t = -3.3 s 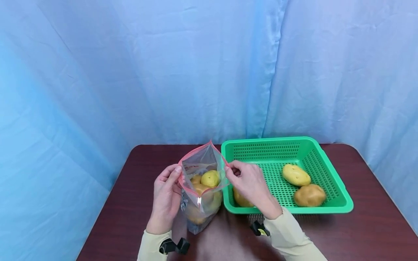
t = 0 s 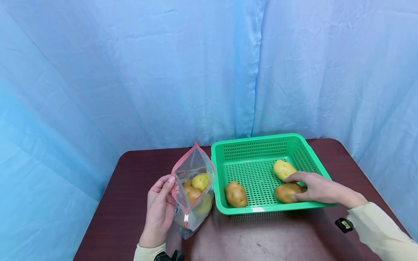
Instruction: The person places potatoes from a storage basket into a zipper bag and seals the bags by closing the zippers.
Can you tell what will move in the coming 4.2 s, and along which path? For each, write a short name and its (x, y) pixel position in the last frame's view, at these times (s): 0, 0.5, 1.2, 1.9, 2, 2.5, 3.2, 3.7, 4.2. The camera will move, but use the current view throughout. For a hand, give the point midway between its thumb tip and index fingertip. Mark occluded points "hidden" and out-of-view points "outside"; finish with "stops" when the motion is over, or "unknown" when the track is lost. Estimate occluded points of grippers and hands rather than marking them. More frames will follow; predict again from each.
large brown potato: (289, 193) (291, 192) (289, 190) (289, 182) (288, 181) (280, 176) (247, 167) (208, 167) (197, 188)
right hand: (289, 188) (285, 187) (286, 191) (285, 181) (285, 180) (277, 175) (247, 166) (212, 165) (208, 170)

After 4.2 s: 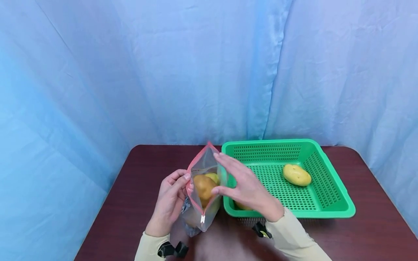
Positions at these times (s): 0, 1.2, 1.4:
clear zipper bag with pink seal: (204, 190) (203, 178) (203, 178)
large brown potato: (205, 187) (210, 171) (210, 171)
left hand: (193, 174) (191, 166) (192, 167)
right hand: (217, 170) (225, 157) (229, 158)

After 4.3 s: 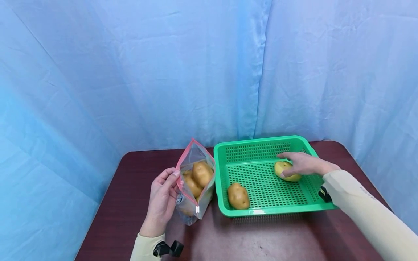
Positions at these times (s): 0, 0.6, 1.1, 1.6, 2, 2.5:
oblong yellow potato: (287, 171) (287, 171) (287, 170) (285, 165) (283, 160) (275, 156)
right hand: (280, 164) (283, 167) (284, 168) (283, 163) (281, 158) (274, 156)

